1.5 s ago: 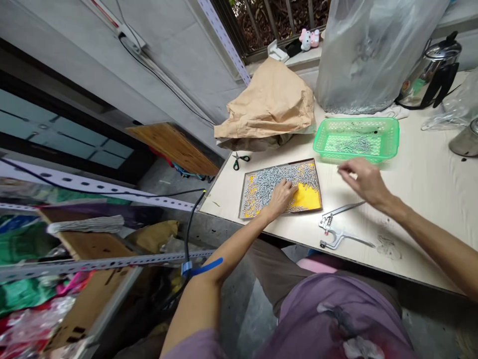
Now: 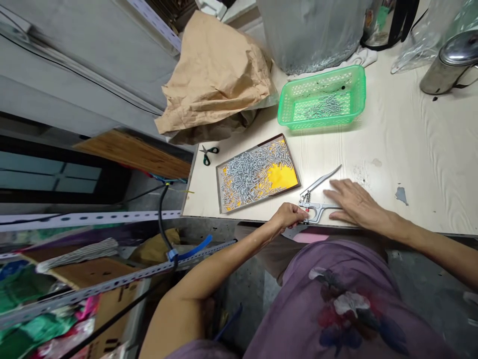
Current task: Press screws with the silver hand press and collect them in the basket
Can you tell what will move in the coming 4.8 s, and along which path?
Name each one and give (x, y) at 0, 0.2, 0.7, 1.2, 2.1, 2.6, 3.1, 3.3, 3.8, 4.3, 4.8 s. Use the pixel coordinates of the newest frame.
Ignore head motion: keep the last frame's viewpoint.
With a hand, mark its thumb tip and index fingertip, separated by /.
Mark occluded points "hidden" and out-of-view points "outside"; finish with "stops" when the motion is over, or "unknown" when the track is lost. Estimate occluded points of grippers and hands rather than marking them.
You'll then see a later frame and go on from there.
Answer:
silver hand press: (319, 199) (319, 200) (319, 201) (330, 200) (323, 199) (318, 194) (310, 202) (310, 202) (310, 202) (312, 200) (317, 200)
small silver screw: hidden hidden hidden hidden hidden hidden hidden (269, 177) (269, 174) (303, 209) (304, 213)
left hand: (313, 215)/(304, 219) (313, 215)/(304, 219) (308, 207)/(304, 209) (332, 207)/(332, 187) (342, 221)/(349, 211) (312, 235)/(321, 230) (269, 183)/(271, 185) (268, 179)/(271, 180) (272, 175)/(268, 179) (306, 210)/(302, 213) (304, 215)/(302, 218)
right hand: (330, 210)/(326, 195) (330, 209)/(321, 178) (331, 204)/(329, 192) (336, 206)/(337, 191) (339, 173)/(340, 177) (299, 215)/(304, 215) (307, 110)/(304, 103) (288, 151)/(286, 150) (269, 171)/(270, 177) (317, 200)/(312, 197) (333, 212)/(326, 214)

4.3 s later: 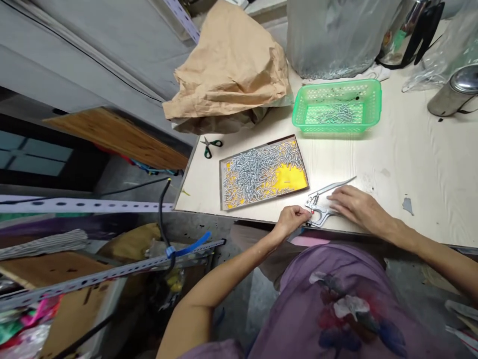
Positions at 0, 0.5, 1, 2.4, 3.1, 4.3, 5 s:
silver hand press: (325, 204) (325, 205) (325, 206) (339, 201) (325, 201) stops
small silver screw: hidden hidden hidden hidden hidden (308, 204) (314, 215)
left hand: (314, 214)/(310, 217) (311, 219)/(309, 221) (314, 219)/(309, 221) (341, 202)/(337, 199) (350, 224)/(356, 214) (306, 199)/(304, 203) (318, 215)/(309, 221)
right hand: (331, 204)/(323, 201) (341, 217)/(333, 219) (338, 214)/(334, 186) (346, 198)/(347, 202) (332, 184)/(331, 187) (335, 188)/(327, 181) (351, 213)/(341, 218)

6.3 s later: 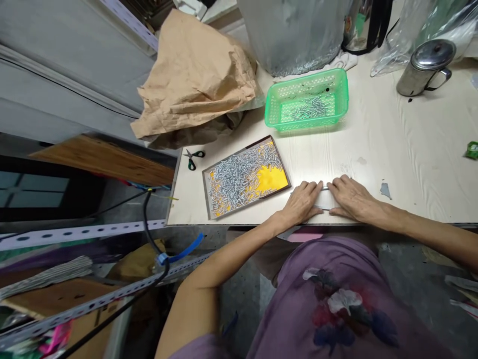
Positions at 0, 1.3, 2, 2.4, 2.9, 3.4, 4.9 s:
silver hand press: (320, 200) (307, 197) (310, 196) (310, 196) (311, 196) (311, 196) (316, 200)
left hand: (322, 208)/(324, 185) (337, 218)/(340, 207) (269, 167)/(270, 170) (267, 171)/(272, 173) (301, 206)/(296, 212) (299, 210)/(295, 214) (317, 210)/(316, 194)
right hand: (328, 208)/(327, 189) (308, 187)/(308, 188) (294, 117)/(293, 115) (310, 175)/(307, 176) (326, 205)/(322, 204) (328, 205)/(325, 208) (322, 205)/(310, 185)

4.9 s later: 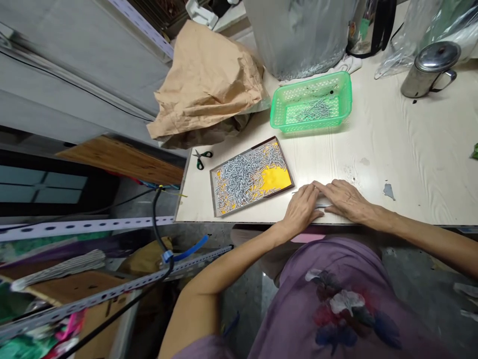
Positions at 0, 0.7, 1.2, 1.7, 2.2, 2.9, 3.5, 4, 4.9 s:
silver hand press: (319, 200) (326, 193) (316, 194) (315, 197) (309, 201) (309, 201) (309, 201) (307, 200) (314, 199)
small silver screw: hidden hidden hidden hidden hidden (269, 169) (265, 172) (282, 193) (303, 211)
left hand: (319, 210)/(318, 194) (329, 195)/(323, 195) (333, 209)/(338, 199) (319, 228)/(322, 221) (271, 167)/(273, 169) (273, 171)/(270, 166) (271, 175)/(266, 169) (284, 194)/(283, 193) (308, 213)/(301, 218)
right hand: (324, 205)/(312, 185) (332, 190)/(336, 194) (333, 174)/(333, 176) (302, 216)/(307, 216) (293, 164)/(291, 168) (268, 170)/(271, 172) (265, 173)/(267, 178) (287, 177)/(282, 178) (334, 206)/(328, 208)

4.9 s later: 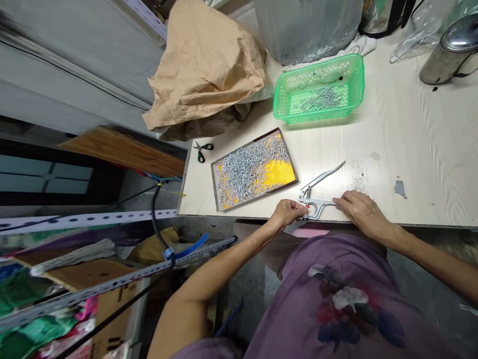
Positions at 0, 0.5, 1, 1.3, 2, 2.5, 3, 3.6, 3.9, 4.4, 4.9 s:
silver hand press: (319, 195) (320, 196) (319, 195) (318, 196) (326, 195) (331, 197) (331, 199) (320, 196) (316, 196) (315, 194) (318, 197)
left hand: (312, 210)/(305, 214) (314, 212)/(304, 216) (315, 212)/(304, 216) (315, 212)/(303, 216) (329, 204)/(331, 186) (334, 204)/(331, 192) (334, 202)/(330, 202) (335, 217)/(345, 203) (344, 228)/(347, 210) (344, 229)/(345, 215) (264, 166)/(268, 169)
right hand: (341, 203)/(334, 205) (345, 204)/(334, 207) (334, 210)/(330, 181) (332, 208)/(327, 175) (337, 201)/(336, 186) (343, 201)/(343, 191) (345, 198)/(343, 204) (344, 186)/(343, 181) (322, 183)/(321, 186) (297, 203)/(297, 210) (321, 99)/(315, 95)

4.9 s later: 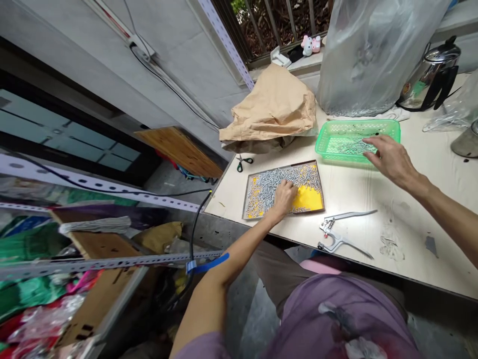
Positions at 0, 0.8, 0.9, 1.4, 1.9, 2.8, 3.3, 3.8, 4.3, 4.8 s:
silver hand press: (339, 231) (340, 231) (340, 232) (338, 228) (338, 228) (345, 228) (351, 232) (350, 233) (339, 228) (337, 232)
left hand: (294, 190)/(296, 193) (327, 236)/(321, 240) (328, 238)/(321, 242) (325, 241)/(322, 245) (327, 242)/(324, 245) (349, 239)/(353, 218) (357, 240)/(356, 227) (358, 237)/(351, 237) (365, 261)/(372, 244) (373, 272)/(372, 250)
right hand: (362, 150)/(356, 145) (351, 244)/(349, 246) (351, 244)/(349, 247) (354, 240)/(352, 238) (352, 240)/(348, 207) (356, 238)/(353, 219) (363, 239)/(363, 229) (364, 233)/(363, 241) (365, 217)/(362, 215) (331, 229)/(332, 228)

